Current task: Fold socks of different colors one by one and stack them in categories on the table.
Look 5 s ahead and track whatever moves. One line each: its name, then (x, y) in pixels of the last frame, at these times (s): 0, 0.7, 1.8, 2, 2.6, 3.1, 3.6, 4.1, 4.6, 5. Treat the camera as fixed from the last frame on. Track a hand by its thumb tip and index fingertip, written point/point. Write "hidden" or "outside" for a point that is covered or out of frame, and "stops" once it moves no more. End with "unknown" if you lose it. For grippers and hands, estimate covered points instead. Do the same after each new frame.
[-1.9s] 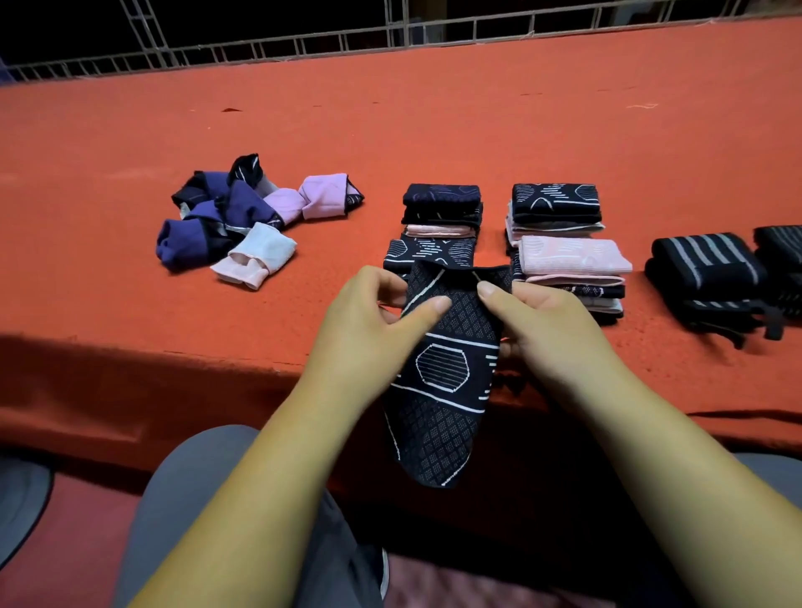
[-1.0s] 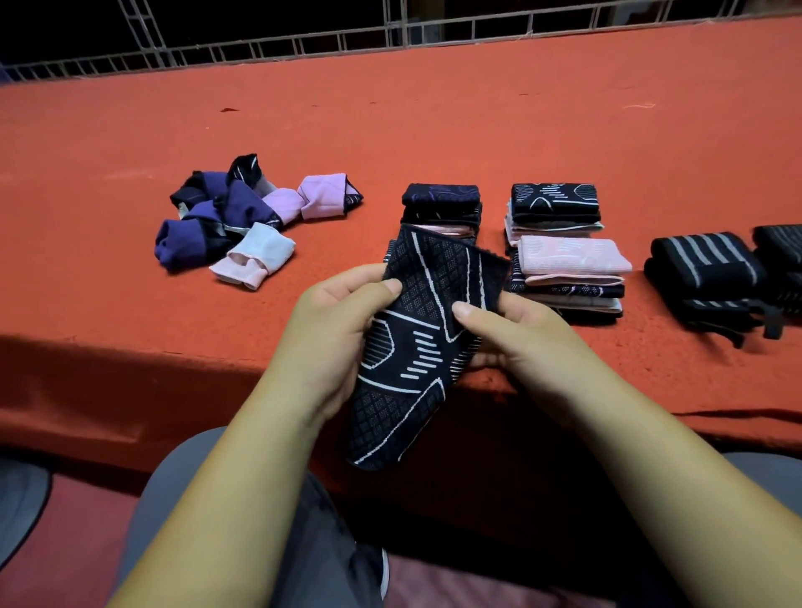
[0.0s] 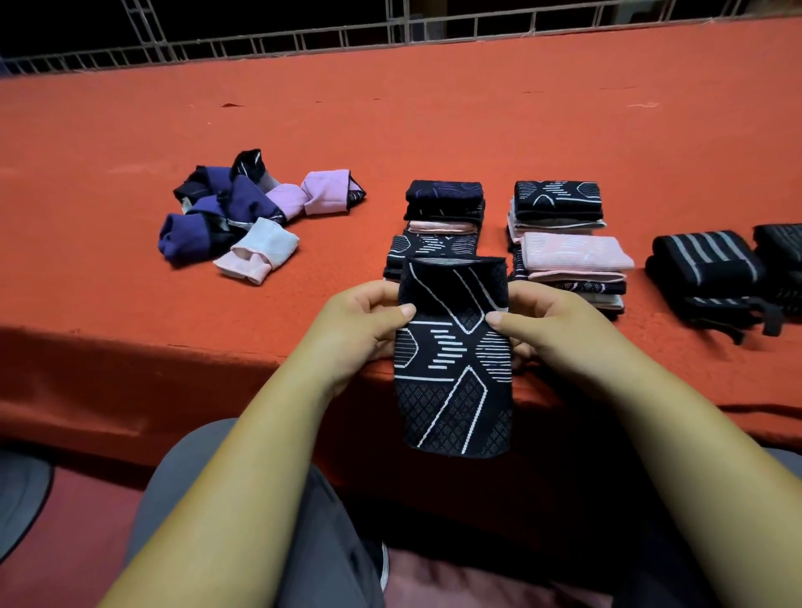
black sock with white pattern: (454, 355) (456, 373) (448, 328) (451, 323) (453, 321) (442, 299) (438, 246) (431, 241) stops
left hand: (411, 314)/(421, 305) (423, 319)/(417, 310) (410, 328)/(419, 293) (409, 325)/(419, 296) (410, 287)/(440, 303) (410, 300)/(419, 281) (391, 269)/(388, 264) (384, 281)/(395, 244) (341, 278)/(348, 259) (282, 303)/(279, 281)
right hand: (490, 319)/(479, 313) (480, 340)/(489, 331) (480, 318)/(464, 288) (489, 314)/(468, 278) (489, 326)/(474, 297) (475, 311)/(484, 288) (481, 283)/(473, 248) (456, 295)/(459, 236) (461, 301)/(462, 271) (421, 329)/(413, 324)

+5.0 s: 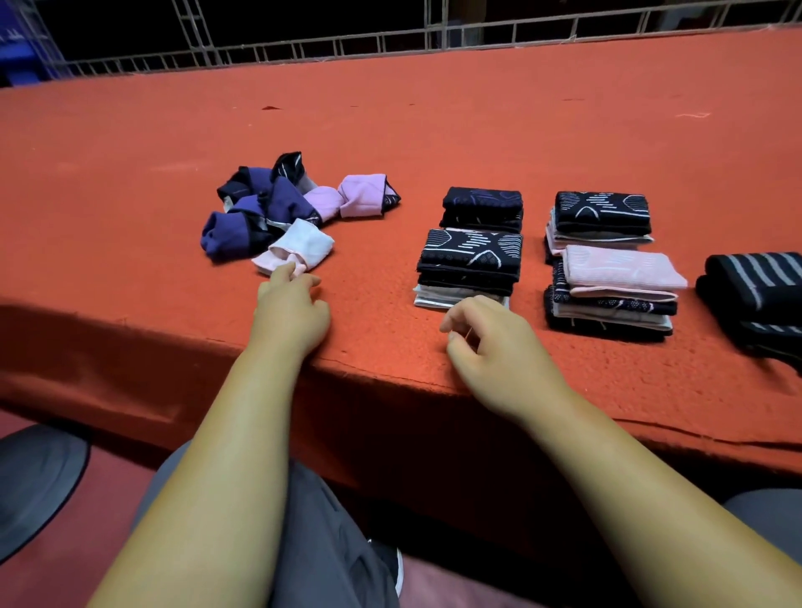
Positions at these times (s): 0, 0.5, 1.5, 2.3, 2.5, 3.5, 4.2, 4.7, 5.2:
pale pink sock: (296, 247) (294, 247) (432, 338) (434, 321) (431, 302) (413, 415) (465, 440) (484, 433) (481, 423)
left hand: (316, 304)/(314, 282) (307, 294)/(298, 282) (414, 301)/(426, 286) (359, 281)/(366, 296) (286, 269)/(294, 275) (425, 327)/(427, 324) (419, 353)/(424, 348) (423, 358)/(420, 365) (440, 355)/(444, 338)
right hand: (455, 339)/(448, 333) (459, 344)/(449, 340) (436, 333)/(443, 322) (500, 343)/(489, 338) (550, 320)/(535, 311) (459, 380)/(457, 344) (492, 376)/(513, 397) (499, 381)/(486, 372) (514, 340)/(511, 323)

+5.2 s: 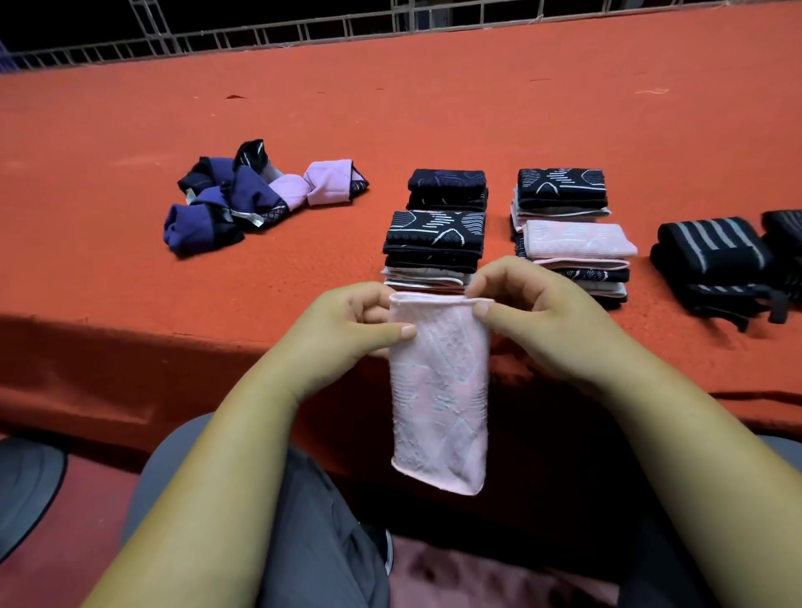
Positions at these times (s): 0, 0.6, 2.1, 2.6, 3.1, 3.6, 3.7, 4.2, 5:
pale pink sock: (439, 391) (440, 364) (430, 330) (429, 326) (431, 309) (437, 312) (439, 309) (434, 286) (386, 267)
left hand: (406, 333)/(409, 316) (415, 315)/(412, 312) (404, 299)/(402, 278) (403, 304)/(403, 291) (394, 305)/(407, 292) (396, 304)/(416, 302) (394, 288)/(416, 297) (400, 282)/(402, 280) (369, 292)/(362, 268)
right hand: (475, 313)/(471, 296) (464, 294)/(472, 293) (455, 309)/(452, 295) (456, 309)/(451, 302) (468, 298)/(451, 277) (489, 302)/(464, 300) (478, 310)/(463, 302) (463, 293)/(468, 298) (433, 291)/(422, 266)

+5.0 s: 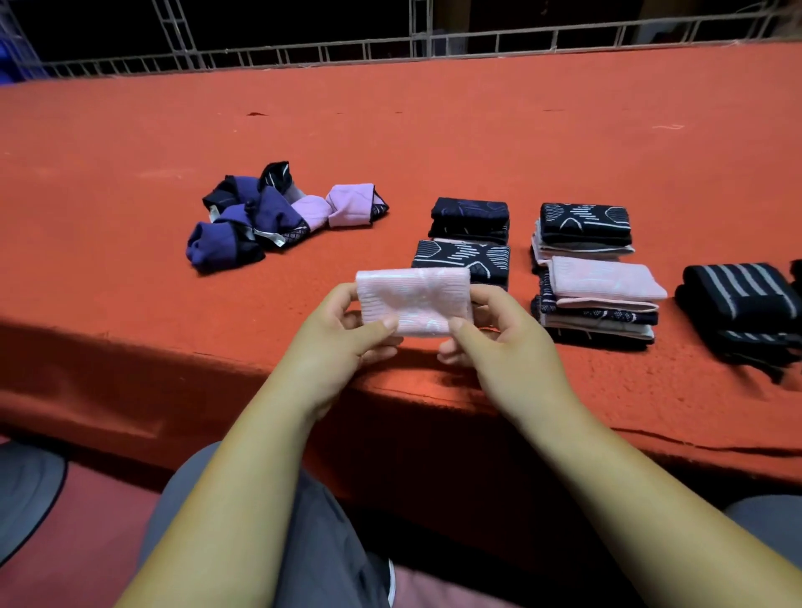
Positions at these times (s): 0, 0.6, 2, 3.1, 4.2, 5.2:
pale pink sock: (414, 301) (325, 216) (381, 239) stops
black and lilac patterned sock: (356, 204) (356, 204) (363, 182) (479, 359) (473, 296) (464, 417)
left hand: (393, 323)/(387, 298) (307, 233)/(304, 232) (322, 191)/(333, 179) (471, 347)/(479, 319) (312, 265)/(325, 282) (436, 326)/(445, 341)
right hand: (459, 325)/(449, 300) (327, 282)/(350, 246) (352, 297)/(347, 272) (512, 368)/(507, 354) (690, 306)/(688, 295) (493, 369)/(492, 328)

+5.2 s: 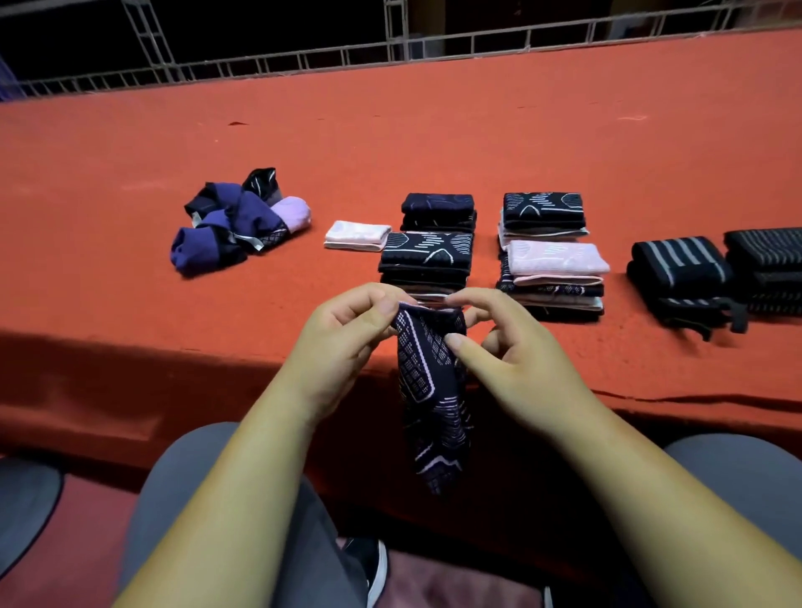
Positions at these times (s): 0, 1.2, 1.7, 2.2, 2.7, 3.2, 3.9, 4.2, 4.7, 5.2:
black and lilac patterned sock: (434, 391) (438, 406) (463, 424) (433, 377) (438, 368) (451, 357) (457, 355) (462, 374) (465, 370) (470, 334)
left hand: (396, 304)/(407, 319) (421, 329)/(414, 338) (434, 338)/(415, 349) (406, 313)/(407, 291) (402, 307)/(414, 308) (415, 311)/(421, 302) (411, 328)/(419, 295) (401, 334)/(420, 318) (433, 342)/(438, 324) (438, 321)/(441, 314)
right hand: (452, 342)/(448, 304) (474, 324)/(470, 325) (480, 342)/(480, 345) (472, 344)/(474, 317) (475, 341)/(471, 332) (491, 328)/(484, 323) (499, 329)/(483, 308) (527, 339)/(487, 321) (500, 337)/(492, 295) (497, 322)/(488, 307)

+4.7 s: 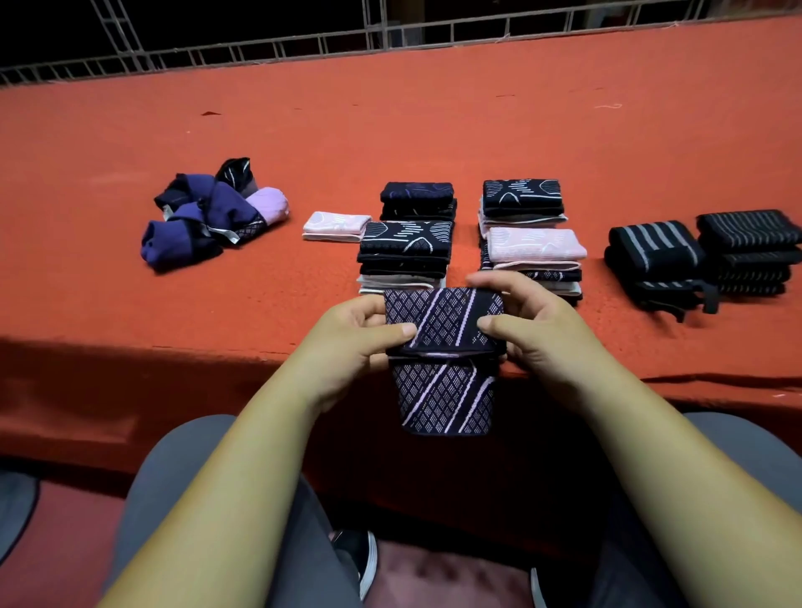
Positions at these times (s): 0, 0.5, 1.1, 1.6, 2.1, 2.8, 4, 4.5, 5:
black and lilac patterned sock: (445, 359) (449, 322) (436, 320) (431, 309) (435, 305) (440, 315) (452, 300) (441, 299) (431, 296)
left hand: (412, 332)/(417, 314) (416, 310)/(420, 303) (403, 297)/(407, 288) (391, 301)/(400, 280) (390, 307)/(403, 279) (408, 327)/(413, 301) (410, 305)/(414, 293) (409, 318)/(401, 302) (395, 313)/(392, 302)
right hand: (478, 324)/(470, 282) (476, 310)/(466, 295) (476, 315)/(459, 292) (477, 313)/(462, 273) (480, 314)/(464, 281) (474, 319)/(469, 282) (489, 297)/(479, 290) (470, 317)/(467, 295) (475, 322)/(467, 282)

